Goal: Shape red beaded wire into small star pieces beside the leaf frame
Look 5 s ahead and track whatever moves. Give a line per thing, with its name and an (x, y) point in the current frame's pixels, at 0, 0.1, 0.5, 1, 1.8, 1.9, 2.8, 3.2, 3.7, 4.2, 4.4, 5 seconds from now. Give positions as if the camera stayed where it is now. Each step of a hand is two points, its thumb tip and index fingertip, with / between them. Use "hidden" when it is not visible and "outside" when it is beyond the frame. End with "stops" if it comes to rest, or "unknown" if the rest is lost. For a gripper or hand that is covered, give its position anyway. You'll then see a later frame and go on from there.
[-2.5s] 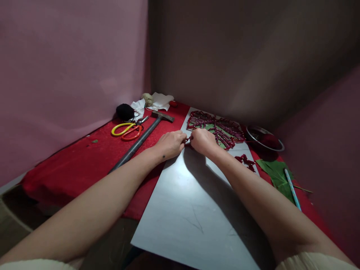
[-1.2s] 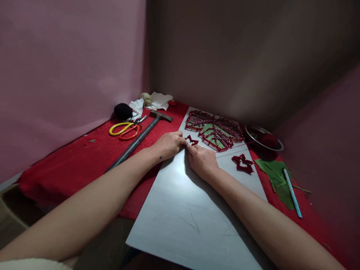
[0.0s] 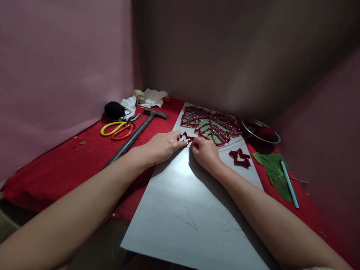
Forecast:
dark red thread: (188, 142) (188, 142) (186, 139) (187, 141) (187, 140) (187, 142) (190, 141) (190, 141) (192, 141) (198, 141) (199, 139) (205, 140)
left hand: (178, 145)/(187, 146) (179, 145)/(187, 145) (179, 147)/(187, 147) (173, 147)/(187, 147) (183, 146)/(186, 143) (186, 144)/(186, 141) (189, 145)/(187, 146) stops
right hand: (194, 145)/(191, 147) (194, 145)/(191, 146) (191, 139)/(191, 141) (190, 149)/(188, 148) (190, 150)/(187, 150) (190, 150)/(187, 151) (192, 147)/(188, 149) (192, 147)/(188, 150) (197, 147)/(192, 144) (220, 133)/(215, 124) (245, 120)/(239, 113) (352, 103)/(341, 89)

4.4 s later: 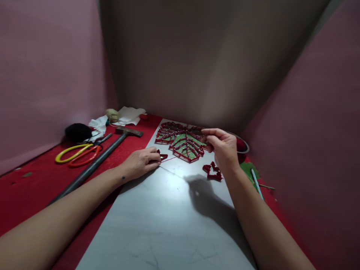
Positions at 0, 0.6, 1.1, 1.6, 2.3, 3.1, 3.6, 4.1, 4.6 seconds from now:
dark red thread: (168, 159) (173, 160) (175, 171) (167, 167) (170, 161) (164, 161) (164, 160) (160, 157) (162, 160)
left hand: (161, 162)/(159, 166) (162, 162)/(159, 166) (161, 162)/(160, 166) (162, 162)/(160, 166) (161, 162)/(159, 166) (161, 164)/(159, 166) (161, 163)/(159, 165) (157, 162)/(159, 157) (158, 162)/(158, 155)
right hand: (208, 138)/(203, 132) (283, 122)/(275, 110) (219, 134)/(215, 126) (178, 167)/(175, 170) (224, 138)/(227, 140) (170, 162)/(168, 163) (169, 160)/(167, 162) (165, 154)/(165, 157) (165, 162)/(164, 164)

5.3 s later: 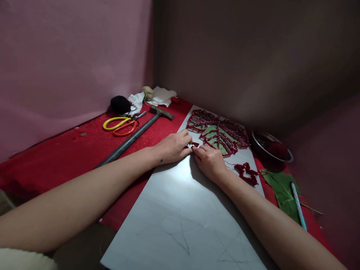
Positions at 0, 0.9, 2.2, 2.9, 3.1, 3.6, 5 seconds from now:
left hand: (192, 149)/(190, 145) (181, 146)/(190, 142) (192, 150)/(193, 151) (192, 150)/(192, 152) (191, 149)/(192, 151) (194, 151)/(197, 146) (194, 151)/(196, 144)
right hand: (196, 151)/(194, 152) (198, 152)/(191, 151) (208, 144)/(203, 143) (203, 149)/(197, 149) (203, 149)/(197, 150) (203, 149)/(198, 148) (207, 146)/(202, 144)

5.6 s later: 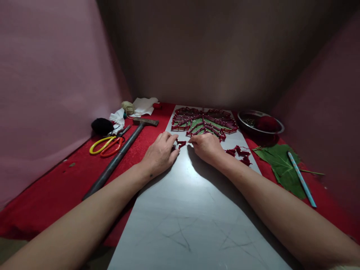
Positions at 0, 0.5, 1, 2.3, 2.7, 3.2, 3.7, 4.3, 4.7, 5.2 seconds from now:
dark red thread: (183, 143) (180, 143) (177, 144) (174, 143) (172, 143) (169, 141) (169, 146) (174, 146) (177, 145) (178, 144)
left hand: (179, 149)/(180, 138) (178, 150)/(176, 148) (173, 150)/(174, 148) (166, 152)/(173, 150) (166, 151)/(171, 152) (163, 152)/(171, 149) (162, 153)/(168, 155) (164, 145)/(172, 143) (174, 149)/(177, 145) (178, 152)/(178, 147)
right hand: (196, 143)/(189, 143) (188, 133)/(188, 133) (177, 137)/(178, 134) (176, 138)/(177, 137) (176, 139)/(176, 139) (176, 142)/(170, 141) (178, 148)/(163, 145) (181, 141)/(179, 144) (184, 144)/(182, 148) (186, 142)/(180, 145)

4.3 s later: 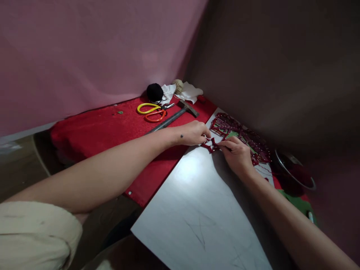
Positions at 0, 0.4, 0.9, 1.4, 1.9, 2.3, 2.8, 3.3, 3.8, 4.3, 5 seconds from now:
dark red thread: (213, 145) (215, 145) (216, 145) (217, 144) (211, 139) (215, 143) (214, 142) (212, 140) (206, 140) stops
left hand: (206, 140)/(211, 141) (214, 148)/(213, 145) (215, 152)/(213, 147) (214, 152)/(214, 148) (210, 150)/(210, 148) (212, 146)/(213, 144) (214, 149)/(215, 140) (211, 149)/(208, 142) (201, 144)/(201, 140) (202, 145)/(208, 134) (203, 145)/(209, 139)
right hand: (222, 144)/(216, 146) (221, 148)/(214, 150) (224, 147)/(215, 147) (228, 140)/(224, 141) (214, 134)/(212, 136) (223, 142)/(214, 141) (222, 142)/(213, 143) (215, 130)/(212, 129) (211, 138)/(209, 138) (216, 141)/(209, 142) (215, 144)/(210, 148)

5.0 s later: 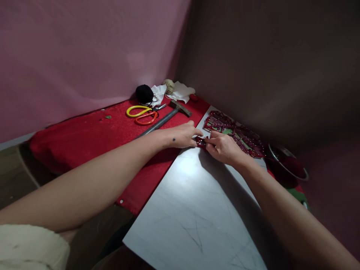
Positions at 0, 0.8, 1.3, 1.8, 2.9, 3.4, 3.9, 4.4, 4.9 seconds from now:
dark red thread: (201, 141) (205, 141) (198, 138) (192, 133) (199, 140) (202, 141) (193, 134) (198, 140) (199, 142)
left hand: (197, 145)/(203, 138) (198, 145)/(203, 140) (185, 138)/(189, 142) (185, 136)/(187, 138) (190, 136)/(196, 139) (188, 137)/(193, 142) (184, 134)/(189, 138) (191, 136)/(199, 136) (188, 137)/(200, 141)
right hand: (209, 143)/(204, 148) (208, 131)/(206, 132) (201, 132)/(200, 132) (194, 134)/(194, 134) (206, 141)/(201, 145) (206, 135)/(203, 135) (198, 140)/(196, 137) (206, 141)/(199, 143) (205, 145)/(201, 146)

